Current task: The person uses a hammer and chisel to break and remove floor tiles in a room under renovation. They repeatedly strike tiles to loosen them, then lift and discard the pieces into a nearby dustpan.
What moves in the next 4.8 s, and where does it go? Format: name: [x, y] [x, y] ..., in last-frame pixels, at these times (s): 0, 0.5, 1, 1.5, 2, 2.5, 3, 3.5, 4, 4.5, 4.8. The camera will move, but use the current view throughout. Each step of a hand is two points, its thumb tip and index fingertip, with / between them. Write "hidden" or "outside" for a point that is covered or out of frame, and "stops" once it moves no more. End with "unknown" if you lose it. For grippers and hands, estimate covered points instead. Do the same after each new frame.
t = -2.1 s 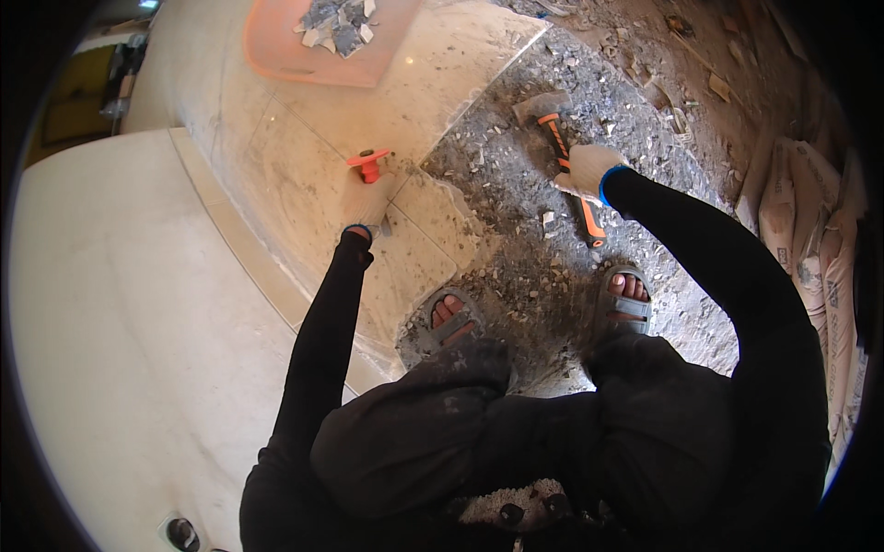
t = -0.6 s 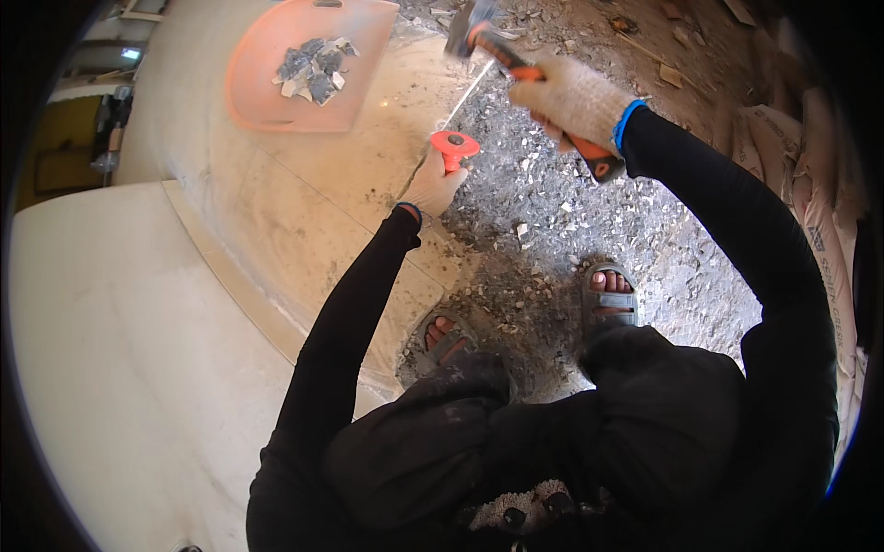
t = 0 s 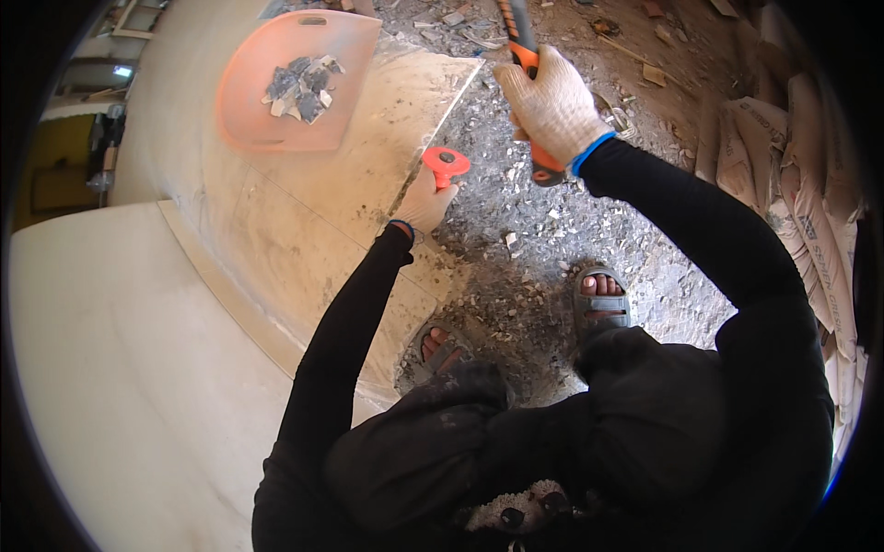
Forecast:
hammer with orange and black handle: [529, 72] [535, 94] [563, 126] [547, 191] [560, 167] [552, 228] [565, 236] [531, 233] [531, 229] [501, 262] [495, 304]
chisel with orange hand guard: [442, 178] [459, 183] [454, 182] [449, 183] [440, 183] [437, 199] [402, 233] [338, 361] [394, 372] [383, 399] [394, 433]
left hand: [454, 188]/[443, 159] [467, 193]/[462, 169] [464, 191]/[459, 167] [459, 195]/[453, 170] [456, 182]/[451, 178] [458, 187]/[456, 193] [410, 204]/[415, 205] [317, 340]/[320, 334] [394, 360]/[385, 350] [392, 381]/[371, 374] [404, 410]/[385, 400]
right hand: [501, 84]/[517, 88] [515, 120]/[527, 116] [547, 141]/[555, 151] [536, 204]/[541, 215] [539, 177]/[551, 184] [535, 240]/[552, 242] [547, 240]/[554, 243] [511, 201]/[516, 216] [508, 208]/[515, 215] [482, 270]/[493, 274] [486, 316]/[498, 306]

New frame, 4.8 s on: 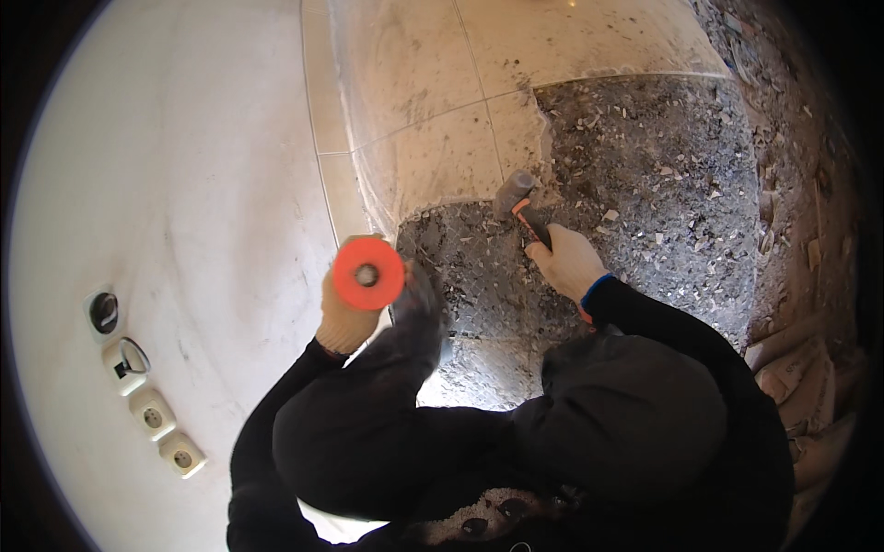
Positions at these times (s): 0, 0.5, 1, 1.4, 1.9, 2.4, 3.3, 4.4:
hammer with orange and black handle: [546, 244] [545, 288] [624, 309] [637, 295] [623, 281] [621, 309] [493, 337] [501, 346]
chisel with orange hand guard: [369, 277] [456, 216] [518, 271] [536, 262] [549, 269] [529, 265] [507, 245] [519, 244]
left hand: [395, 265]/[386, 241] [467, 228]/[472, 205] [519, 292]/[524, 288] [536, 282]/[543, 274] [540, 293]/[546, 285] [521, 288]/[529, 279] [504, 268]/[515, 258] [516, 266]/[526, 254]
right hand: [531, 247]/[545, 248] [530, 297]/[548, 301] [607, 311]/[617, 324] [613, 293]/[638, 314] [604, 281]/[622, 309] [601, 296]/[612, 318] [499, 311]/[492, 314] [502, 317]/[494, 324]

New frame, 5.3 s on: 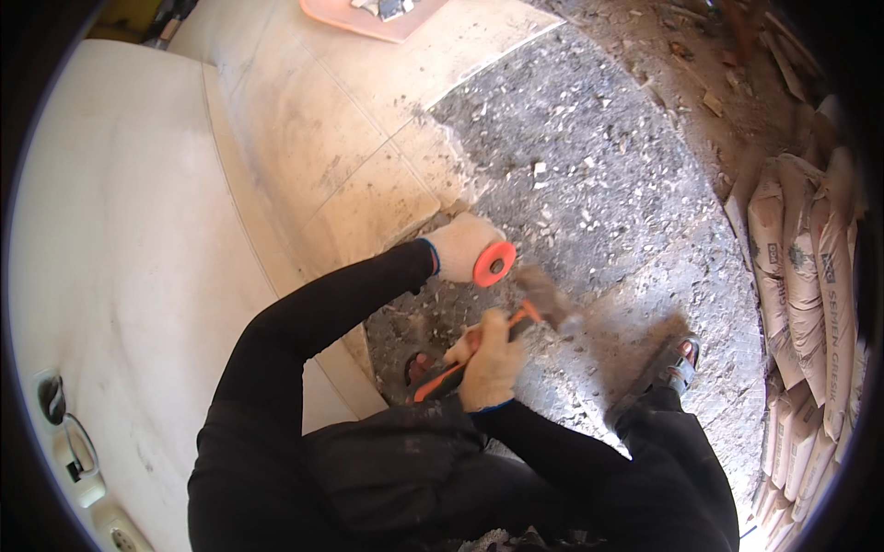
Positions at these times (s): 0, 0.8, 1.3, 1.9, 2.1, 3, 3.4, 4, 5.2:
hammer with orange and black handle: [486, 349] [531, 333] [507, 330] [525, 336] [515, 334] [503, 326] [509, 327] [520, 331] [558, 322]
left hand: [485, 273]/[487, 259] [480, 270]/[486, 252] [475, 267]/[486, 249] [487, 261]/[491, 245] [490, 263]/[495, 248] [493, 266]/[496, 250] [489, 260]/[496, 246] [490, 257]/[495, 243] [485, 249]/[490, 237]
right hand: [493, 309]/[482, 329] [508, 307]/[502, 323] [491, 310]/[490, 322] [509, 300]/[505, 315] [504, 302]/[501, 318] [499, 306]/[498, 322] [498, 303]/[497, 317] [522, 295]/[515, 308] [546, 293]/[535, 304]

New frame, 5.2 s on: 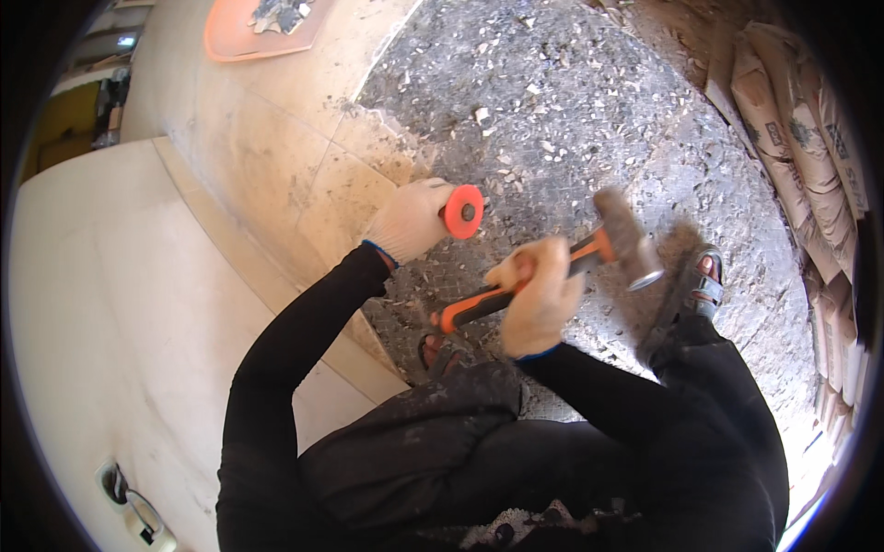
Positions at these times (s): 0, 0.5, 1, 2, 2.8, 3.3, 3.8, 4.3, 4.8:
hammer with orange and black handle: [539, 276] [512, 284] [477, 295] [513, 264] [475, 262] stops
chisel with orange hand guard: [446, 214] [446, 210] [440, 207] [376, 166] [422, 252] [416, 265] stops
small beige tile shard: hidden hidden hidden hidden [376, 203] [375, 200] [377, 183] [239, 40] hidden
left hand: [455, 216]/[456, 202] [455, 213]/[454, 201] [456, 218]/[455, 201] [386, 156]/[386, 145] [435, 266]/[434, 250] [380, 211]/[359, 203] [329, 209]/[330, 207] [392, 221]/[389, 214] [441, 275]/[421, 250]
right hand: [522, 245]/[514, 261] [500, 243]/[496, 262] [475, 254]/[469, 273] [511, 215]/[516, 227] [435, 239]/[445, 215] [413, 198]/[385, 176] [401, 184]/[407, 175] [329, 81]/[331, 96] [498, 267]/[514, 298]

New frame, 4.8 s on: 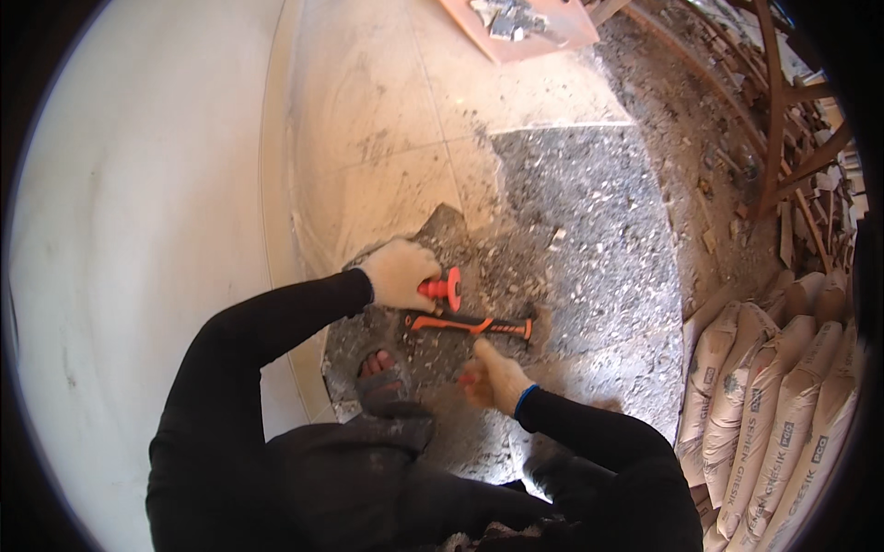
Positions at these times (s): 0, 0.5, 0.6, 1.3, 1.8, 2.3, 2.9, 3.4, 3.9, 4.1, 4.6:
hammer with orange and black handle: [477, 326] [483, 331] [487, 333] [521, 314] [507, 337] [542, 349] [566, 347] [526, 345] [499, 351] [574, 350] [537, 342]
chisel with orange hand guard: [431, 288] [443, 253] [440, 215] [457, 221] [459, 253] stops
left hand: [433, 312]/[428, 280] [448, 265]/[451, 253] [451, 219]/[458, 212] [464, 244]/[469, 222] [464, 270]/[471, 255] [465, 273]/[471, 255] stops
right hand: [479, 338]/[464, 368] [494, 311]/[483, 331] [498, 311]/[485, 327] [507, 293]/[506, 294] [506, 314]/[495, 319] [536, 323]/[522, 332] [556, 325]/[546, 329] [517, 322]/[505, 332] [492, 320]/[479, 336] [571, 323]/[549, 335] [538, 316]/[521, 329]

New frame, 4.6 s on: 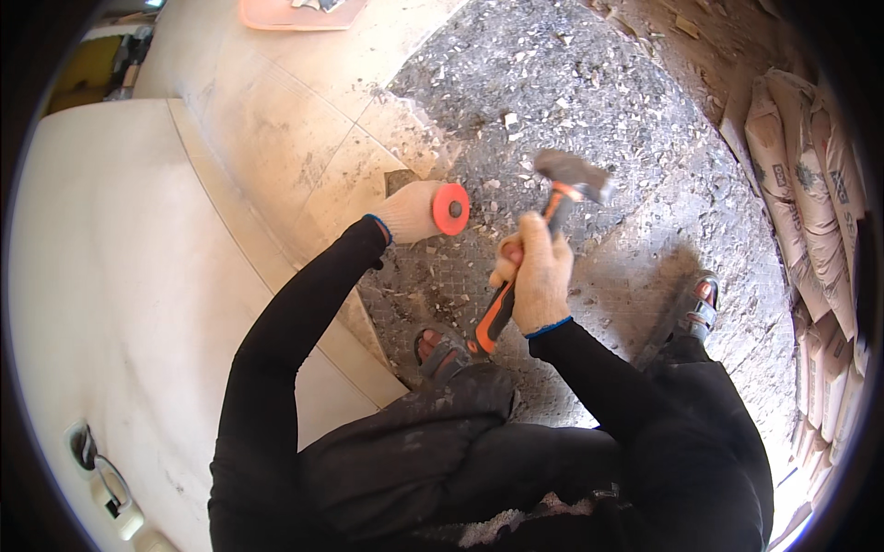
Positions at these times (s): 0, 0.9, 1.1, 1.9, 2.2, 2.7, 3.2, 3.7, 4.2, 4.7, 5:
hammer with orange and black handle: [533, 251] [488, 292] [535, 259] [510, 257] [489, 256] stops
chisel with orange hand guard: [437, 208] [441, 208] [442, 209] [439, 211] [439, 211] [434, 207] [441, 205] [434, 211] [427, 213] [419, 215] [419, 215]
long beige tile shard: hidden hidden hidden hidden [366, 247] [361, 240] [340, 241] [338, 211] [393, 182] [444, 175] [453, 176]
left hand: [452, 224]/[453, 203] [453, 219]/[448, 203] [454, 217]/[448, 201] [413, 197]/[410, 167] [368, 214]/[336, 193] [377, 243]/[354, 217] [350, 237]/[339, 223] [344, 213]/[328, 210] [356, 166]/[371, 156] [376, 220]/[364, 184] [380, 210]/[379, 180]
right hand: [528, 219]/[521, 243] [476, 264]/[479, 278] [541, 225]/[537, 241] [514, 213]/[514, 227] [471, 259]/[491, 259] [431, 230]/[439, 201] [454, 227]/[449, 188] [438, 226]/[443, 196] [406, 211]/[412, 217] [444, 182]/[446, 195] [453, 179]/[460, 198]

